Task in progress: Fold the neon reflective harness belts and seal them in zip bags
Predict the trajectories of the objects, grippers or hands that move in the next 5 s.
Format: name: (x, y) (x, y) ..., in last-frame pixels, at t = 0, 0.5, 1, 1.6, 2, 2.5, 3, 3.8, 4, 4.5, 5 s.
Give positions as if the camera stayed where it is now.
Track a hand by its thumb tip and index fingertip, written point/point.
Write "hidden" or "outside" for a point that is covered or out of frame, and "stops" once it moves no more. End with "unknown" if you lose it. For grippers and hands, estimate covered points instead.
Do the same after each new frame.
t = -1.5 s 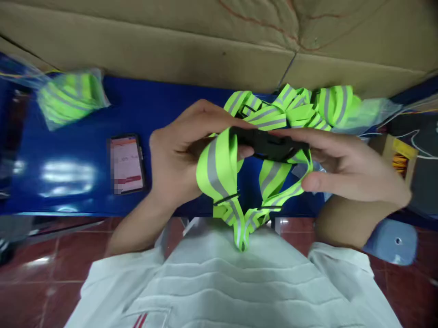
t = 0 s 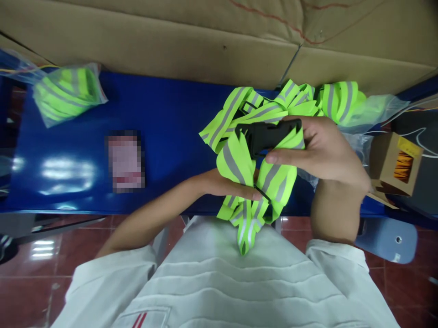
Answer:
neon reflective harness belt with black buckle: (257, 178) (247, 175) (239, 171) (238, 172) (231, 184) (230, 185) (230, 183) (242, 171) (244, 168) (253, 158) (248, 159)
left hand: (264, 200)/(275, 188) (253, 181)/(261, 162) (255, 171)/(243, 167) (257, 178)/(255, 180) (250, 173)/(245, 172) (248, 182)/(245, 179) (246, 180)/(244, 176) (253, 188)/(261, 185) (247, 185)/(265, 181) (247, 170)/(239, 151) (247, 167)/(235, 134)
right hand: (260, 161)/(262, 146) (247, 150)/(253, 142) (242, 144)/(230, 123) (237, 123)/(238, 124) (232, 159)/(227, 156) (231, 178)/(232, 166) (231, 167)/(230, 159) (237, 147)/(236, 144) (238, 140)/(236, 138) unknown

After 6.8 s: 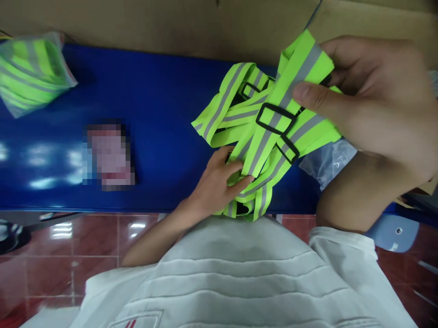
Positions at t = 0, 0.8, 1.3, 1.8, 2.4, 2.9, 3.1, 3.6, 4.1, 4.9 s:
neon reflective harness belt with black buckle: (281, 132) (293, 125) (280, 141) (272, 152) (245, 153) (233, 160) (232, 162) (226, 161) (233, 152) (236, 147)
left hand: (249, 178)/(241, 178) (240, 218)/(240, 208) (216, 191)/(217, 172) (266, 169)/(262, 168) (262, 176)/(265, 173) (244, 164)/(246, 162) (242, 163)/(237, 165) (239, 151)/(238, 152) (250, 161)/(250, 149) (244, 172)/(246, 178)

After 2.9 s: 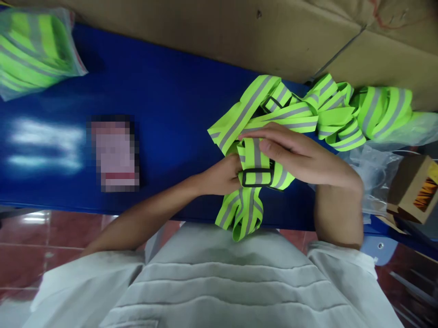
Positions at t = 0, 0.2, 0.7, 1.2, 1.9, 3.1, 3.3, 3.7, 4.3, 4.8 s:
neon reflective harness belt with black buckle: (255, 180) (254, 182) (247, 180) (254, 170) (261, 168) (256, 174) (263, 177) (259, 172) (262, 170) (262, 176)
left hand: (263, 183)/(263, 180) (262, 183)/(254, 182) (260, 170)/(257, 169) (270, 180)/(266, 165) (264, 193)/(264, 199) (270, 194)/(265, 188) (272, 202)/(266, 195) (278, 202)/(277, 190) (271, 200)/(270, 180) (265, 216)/(265, 212)
right hand: (255, 150)/(235, 146) (251, 144)/(234, 146) (244, 184)/(233, 140) (250, 148)/(268, 155) (260, 153)/(265, 156) (253, 163)/(242, 141) (258, 166)/(245, 143) (253, 159)/(243, 141) (266, 165)/(253, 147) (262, 160)/(246, 139)

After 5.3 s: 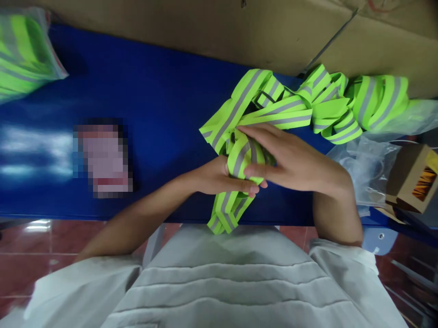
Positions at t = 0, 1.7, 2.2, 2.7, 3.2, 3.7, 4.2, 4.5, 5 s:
neon reflective harness belt with black buckle: (243, 169) (260, 154) (257, 154) (249, 155) (247, 164) (254, 168) (267, 150) (267, 148) (261, 146)
right hand: (238, 172)/(231, 135) (261, 134)/(249, 131) (261, 120)/(252, 111) (258, 149)/(247, 122) (248, 178)/(243, 131) (258, 178)/(245, 138) (269, 142)/(255, 129) (270, 130)/(254, 125) (264, 118)/(253, 109)

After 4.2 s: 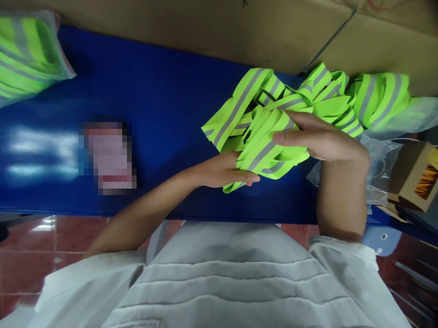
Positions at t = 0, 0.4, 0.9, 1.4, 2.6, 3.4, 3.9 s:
neon reflective harness belt with black buckle: (268, 148) (268, 145) (262, 143) (259, 155) (260, 150) (251, 126) (258, 130)
left hand: (261, 181)/(252, 185) (261, 180)/(254, 180) (262, 174)/(255, 177) (262, 197)/(263, 172) (260, 176)/(268, 149) (248, 143)/(254, 128) (238, 147)/(260, 132)
right hand: (270, 139)/(256, 126) (271, 127)/(255, 122) (265, 115)/(255, 107) (251, 129)/(235, 129) (250, 167)/(247, 131) (258, 131)/(249, 111) (246, 141)/(251, 118)

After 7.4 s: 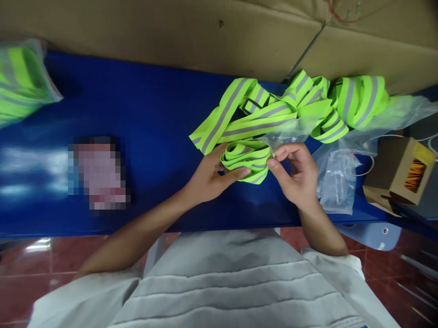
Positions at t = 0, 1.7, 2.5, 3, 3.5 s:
neon reflective harness belt with black buckle: (246, 160) (241, 149) (227, 135) (228, 138) (239, 152)
clear zip bag with red seal: (291, 132) (276, 128) (276, 129) (273, 134) (278, 123)
left hand: (254, 173)/(251, 152) (237, 152)/(241, 142) (223, 140)/(232, 139) (236, 150)/(235, 138) (247, 172)/(227, 148)
right hand: (267, 164)/(273, 159) (269, 163)/(270, 159) (252, 170)/(257, 166) (246, 170)/(248, 173) (268, 156)/(270, 155)

